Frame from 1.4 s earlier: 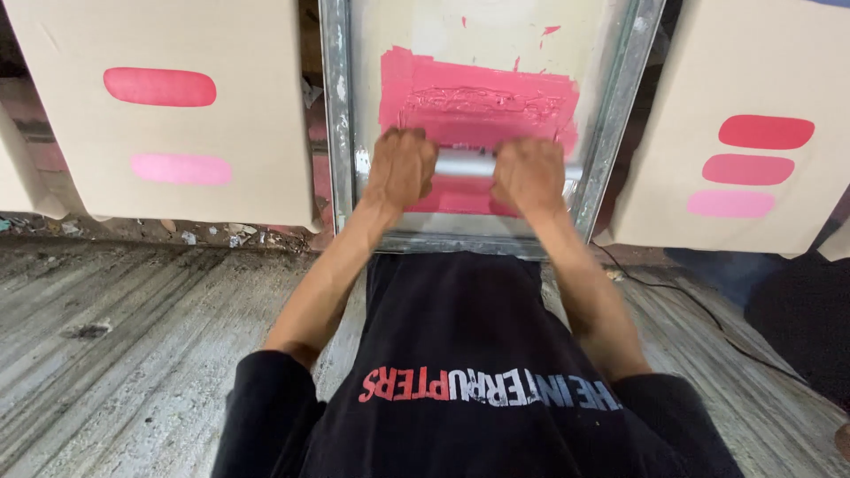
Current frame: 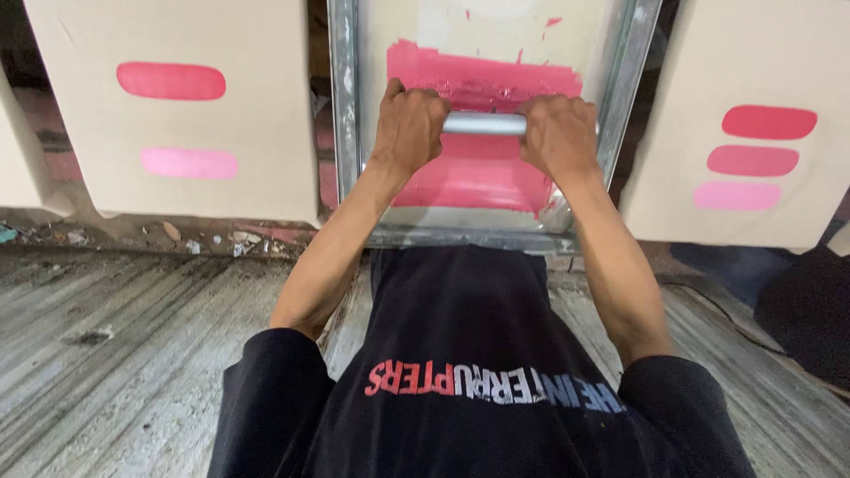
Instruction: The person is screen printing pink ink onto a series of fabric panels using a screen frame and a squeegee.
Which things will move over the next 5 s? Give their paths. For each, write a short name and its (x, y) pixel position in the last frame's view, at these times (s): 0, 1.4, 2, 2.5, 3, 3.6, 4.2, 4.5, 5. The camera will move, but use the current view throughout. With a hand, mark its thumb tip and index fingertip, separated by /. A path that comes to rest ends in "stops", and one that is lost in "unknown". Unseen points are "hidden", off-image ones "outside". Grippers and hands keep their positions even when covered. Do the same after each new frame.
metal screen printing frame with pink ink: (486, 82) (484, 59) (423, 76) (261, 50) (266, 47) (261, 63) (222, 51) stops
squeegee with aluminium handle: (483, 122) (598, 106) (537, 141) (392, 100) (400, 91) (309, 105) (309, 129) (307, 154) (312, 106)
left hand: (424, 137)/(432, 128) (334, 53)/(325, 55) (273, 84)/(267, 75) (131, 59)/(126, 43) (154, 42)/(157, 38) (140, 24)/(133, 45) (164, 70)/(140, 21) (254, 167)/(255, 155) (254, 117)/(259, 103)
right hand: (524, 138)/(533, 131) (570, 143)/(590, 127) (508, 175)/(529, 152) (374, 137)/(403, 132) (373, 131)/(398, 104) (347, 117)/(345, 105) (376, 127)/(364, 139) (350, 164)/(357, 162) (370, 120)/(368, 115)

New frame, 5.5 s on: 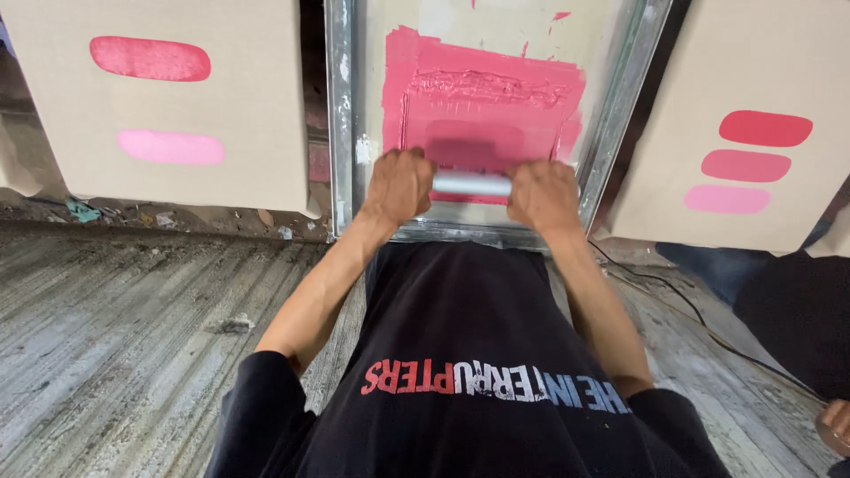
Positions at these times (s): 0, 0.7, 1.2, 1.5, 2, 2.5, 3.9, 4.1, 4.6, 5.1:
metal screen printing frame with pink ink: (486, 77) (486, 77) (486, 77) (483, 69) (488, 74) (321, 70) (242, 37) (240, 38) (195, 28) (195, 28)
squeegee with aluminium handle: (470, 183) (471, 150) (466, 163) (546, 119) (594, 125) (493, 139) (293, 90) (295, 103) (305, 114) (309, 183)
left hand: (417, 198)/(417, 181) (412, 167)/(415, 158) (433, 170)/(423, 138) (330, 66)/(315, 52) (334, 47)/(344, 58) (148, 49)/(148, 22) outside/(88, 6) outside (158, 49)/outside (237, 183)/(235, 177)
right hand: (514, 204)/(519, 193) (518, 177)/(524, 160) (504, 189)/(517, 174) (539, 168)/(563, 126) (567, 166)/(584, 136) (454, 179)/(482, 162) (345, 111)/(338, 106) (349, 120)/(335, 100) (372, 132)/(358, 115) (375, 201)/(378, 191)

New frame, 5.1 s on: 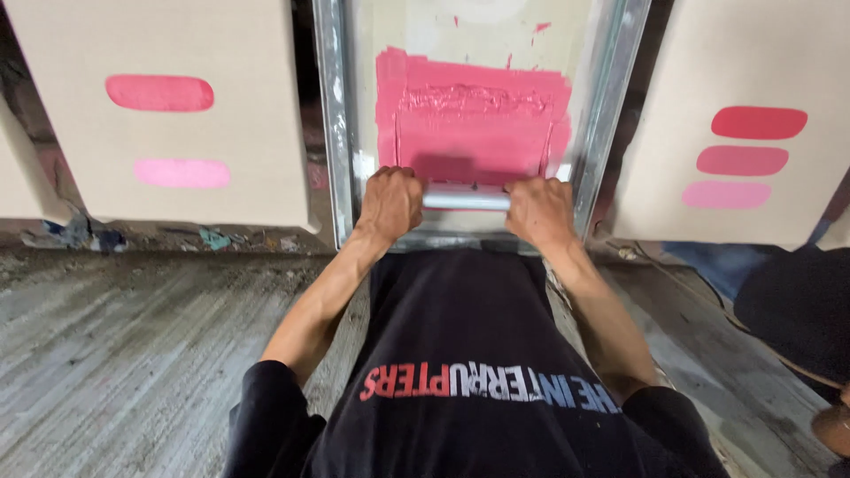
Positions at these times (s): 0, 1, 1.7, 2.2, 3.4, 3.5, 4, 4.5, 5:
metal screen printing frame with pink ink: (474, 88) (474, 88) (474, 88) (470, 84) (186, 34) (174, 17) (185, 4) outside outside
squeegee with aluminium handle: (465, 198) (479, 141) (475, 193) (536, 145) (459, 85) (457, 69) (443, 49) (300, 113) (339, 151)
left hand: (412, 201)/(410, 196) (418, 167)/(416, 157) (422, 206)/(422, 195) (323, 83)/(312, 68) (46, 45)/(41, 13) (56, 31)/outside outside (163, 88)/(146, 38) (255, 169)/(259, 171)
right hand: (515, 211)/(516, 202) (529, 165)/(535, 160) (523, 204)/(525, 195) (540, 183)/(564, 140) (401, 149)/(454, 111) (394, 138)/(455, 99) (396, 130)/(437, 80) (367, 120)/(350, 124) (409, 164)/(417, 155)

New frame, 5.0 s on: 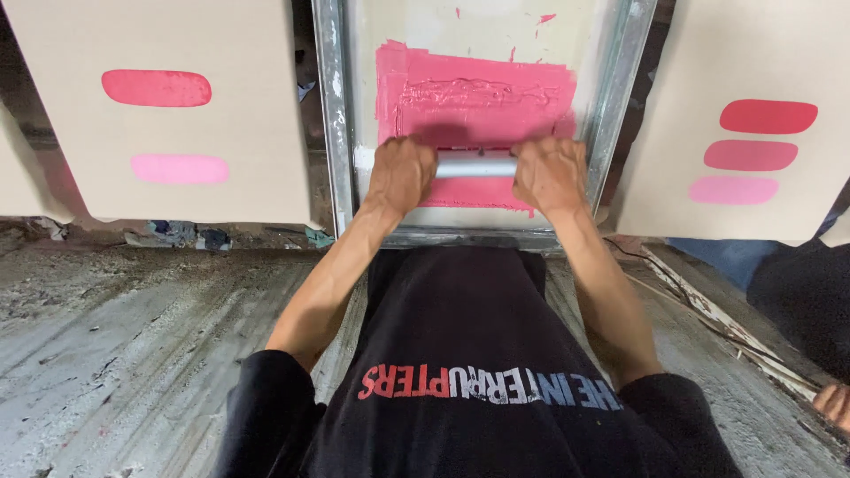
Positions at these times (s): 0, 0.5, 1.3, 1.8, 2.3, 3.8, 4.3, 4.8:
metal screen printing frame with pink ink: (475, 82) (475, 82) (475, 82) (475, 82) (475, 82) (200, 14) (255, 35) (277, 61)
squeegee with aluminium handle: (474, 165) (484, 114) (492, 116) (487, 161) (500, 145) (372, 84) (363, 95) (255, 153)
left hand: (420, 182)/(424, 184) (422, 130)/(425, 116) (430, 143)/(426, 126) (434, 188)/(433, 170) (441, 164)/(427, 112) (11, 32)/(9, 8) outside/(50, 0) outside/(10, 14)
right hand: (520, 173)/(528, 166) (536, 125)/(532, 108) (538, 130)/(542, 125) (527, 178)/(540, 158) (534, 189)/(552, 179) (342, 156)/(370, 147) (353, 154)/(377, 110) (314, 143)/(296, 119)

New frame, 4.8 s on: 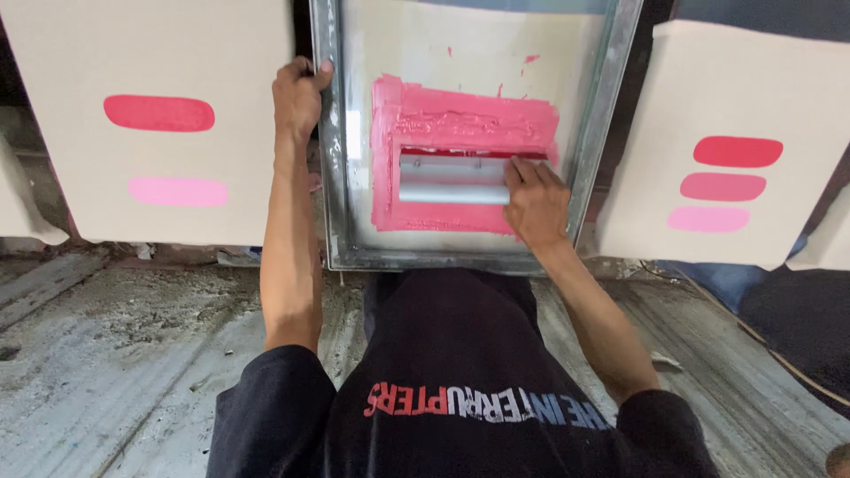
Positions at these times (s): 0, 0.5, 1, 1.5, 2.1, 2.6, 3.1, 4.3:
squeegee with aluminium handle: (470, 179) (463, 156) (490, 144) (446, 172) (460, 131) (451, 200) (460, 145) (568, 152)
left hand: (325, 53)/(306, 75) (340, 67)/(329, 56) (432, 150)/(441, 137) (393, 203)/(400, 183) (398, 137)/(411, 134) (402, 220)/(403, 202) (403, 172)/(405, 161) (296, 88)/(310, 104)
right hand: (522, 173)/(510, 156) (526, 165)/(505, 154) (520, 175)/(530, 158) (497, 169)/(481, 160) (509, 142)/(496, 125) (497, 215)/(504, 207) (509, 162)/(516, 157) (539, 190)/(562, 162)

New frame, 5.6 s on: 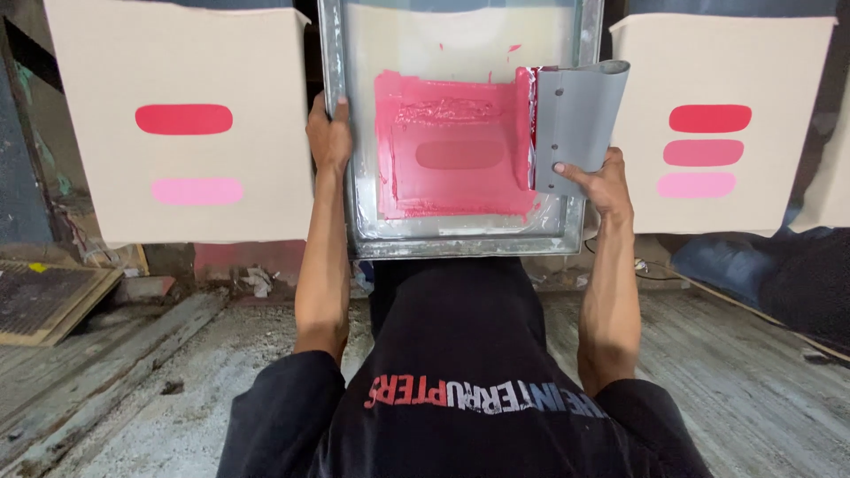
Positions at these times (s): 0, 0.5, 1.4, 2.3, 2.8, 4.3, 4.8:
metal screen printing frame with pink ink: (462, 98) (466, 86) (460, 80) (460, 80) (460, 80) (374, 126) outside
squeegee with aluminium handle: (574, 129) (470, 114) (458, 173) (460, 168) (462, 125) (476, 182) (36, 178)
left hand: (338, 94)/(328, 86) (343, 62)/(337, 67) (411, 191)/(410, 181) (412, 181)/(413, 173) (413, 147)/(414, 141) (220, 120)/(236, 135) outside
right hand: (552, 165)/(575, 159) (518, 119)/(503, 112) (506, 179)/(510, 177) (505, 177)/(513, 172) (512, 134)/(520, 130) (443, 221)/(469, 187) (34, 230)/(52, 209)

